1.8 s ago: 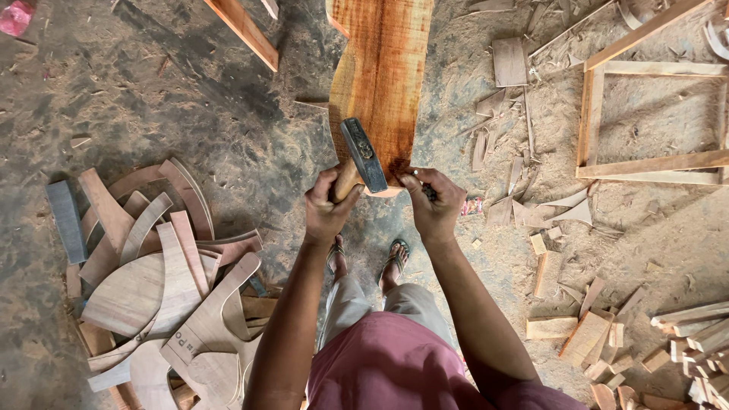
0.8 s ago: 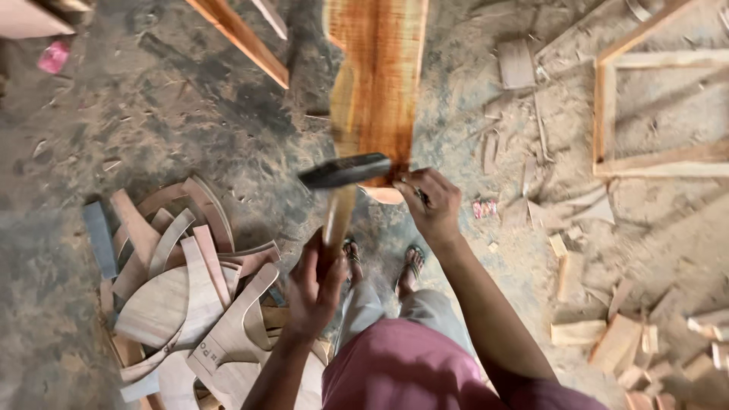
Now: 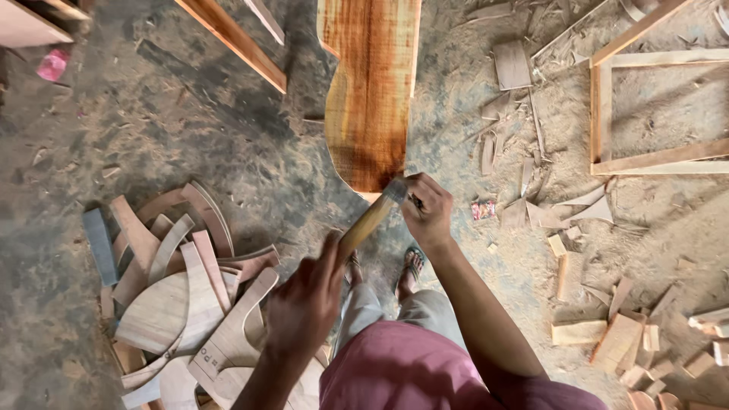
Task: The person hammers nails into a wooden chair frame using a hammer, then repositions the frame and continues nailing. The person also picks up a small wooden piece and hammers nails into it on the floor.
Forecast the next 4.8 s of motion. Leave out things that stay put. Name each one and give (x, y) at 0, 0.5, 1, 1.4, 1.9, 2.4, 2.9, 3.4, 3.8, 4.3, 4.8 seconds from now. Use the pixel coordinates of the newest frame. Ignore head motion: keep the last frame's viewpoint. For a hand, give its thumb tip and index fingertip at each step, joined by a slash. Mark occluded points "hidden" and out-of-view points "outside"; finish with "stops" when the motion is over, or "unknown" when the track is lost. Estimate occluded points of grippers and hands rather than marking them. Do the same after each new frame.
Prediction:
hammer with wooden handle: (368, 221) (342, 212) (338, 210) (341, 212) (357, 232) (287, 328) (335, 248) (343, 230) (321, 251) (358, 219) (356, 213)
left hand: (341, 268)/(331, 233) (329, 260)/(314, 233) (327, 258)/(312, 229) (330, 260)/(314, 232) (337, 272)/(323, 242) (330, 264)/(321, 230) (321, 259)/(309, 228) (325, 263)/(312, 239) (322, 269)/(307, 241) (333, 252)/(326, 217) (328, 248)/(320, 213)
right hand: (404, 194)/(399, 185) (395, 196)/(396, 187) (437, 155)/(418, 149) (406, 139)/(392, 147) (404, 136)/(395, 149) (405, 135)/(396, 151) (400, 133)/(395, 151) (404, 136)/(399, 154) (404, 135)/(399, 154) (405, 132)/(403, 155) (405, 125)/(402, 144)

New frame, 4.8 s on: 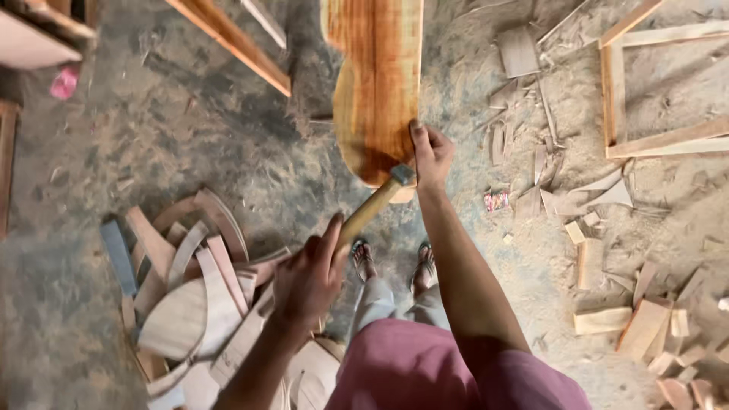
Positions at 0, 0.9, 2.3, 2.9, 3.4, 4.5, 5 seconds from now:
hammer with wooden handle: (371, 205) (335, 193) (332, 118) (327, 118) (324, 122) stops
left hand: (345, 242)/(336, 207) (328, 244)/(315, 225) (358, 158)/(338, 145) (357, 158)/(338, 149) stops
right hand: (415, 113)/(412, 133) (430, 129)/(417, 135) (397, 192)/(406, 158) (403, 197)/(421, 157) (406, 198)/(423, 179) stops

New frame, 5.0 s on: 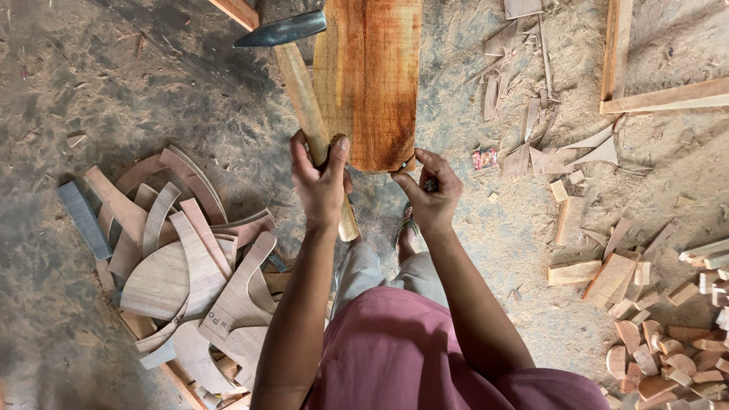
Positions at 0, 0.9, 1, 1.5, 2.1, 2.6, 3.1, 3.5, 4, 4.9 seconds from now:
hammer with wooden handle: (301, 93) (301, 95) (301, 96) (298, 93) (301, 96) (305, 99) (326, 232) (337, 238) (319, 233) (347, 197)
wooden chair frame with curved orange board: (366, 57) (366, 60) (366, 61) (364, 61) (365, 63) (364, 69) (363, 69) (368, 68) (363, 76) (363, 76)
bunch of nails: (431, 184) (434, 186) (435, 185) (434, 178) (434, 178) (424, 180) (422, 175) (429, 178) (435, 188) (429, 224)
small wooden corner piece: (409, 165) (409, 164) (409, 164) (408, 161) (407, 161) (409, 164) (411, 164) (419, 165) (428, 173) (423, 213)
left hand: (342, 140)/(320, 129) (343, 140)/(319, 129) (343, 140)/(319, 127) (342, 140)/(323, 130) (342, 138)/(322, 130) (340, 142)/(325, 132) (298, 235)/(292, 227) (323, 250)/(311, 237) (328, 257)/(309, 245) (356, 236)/(338, 215)
right hand: (394, 179)/(415, 155) (398, 178)/(416, 153) (399, 178)/(416, 153) (399, 176)/(413, 153) (399, 173)/(414, 152) (384, 179)/(414, 131) (385, 176)/(401, 140) (397, 178)/(412, 140) (412, 178)/(421, 156) (405, 217)/(409, 209)

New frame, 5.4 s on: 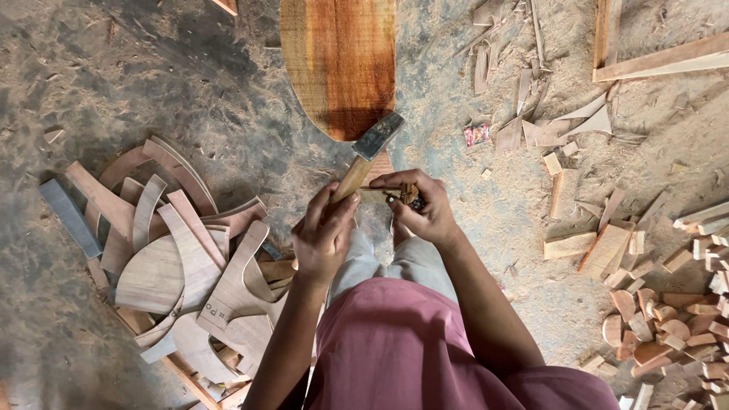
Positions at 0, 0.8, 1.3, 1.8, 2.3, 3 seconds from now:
hammer with wooden handle: (357, 171) (348, 170) (342, 172) (340, 243) (346, 290) (355, 241)
bunch of nails: (417, 204) (409, 211) (405, 214) (413, 208) stops
small wooden corner piece: (409, 192) (429, 188) hidden hidden hidden hidden
left hand: (353, 208)/(354, 196) (357, 210)/(352, 197) (354, 211)/(348, 202) (321, 273)/(311, 271) (322, 291)/(316, 279) (324, 280)/(325, 263)
right hand: (395, 200)/(387, 182) (416, 193)/(421, 183) (377, 223)/(383, 190) (387, 209)/(388, 186) (392, 206)/(387, 187) (396, 208)/(391, 189)

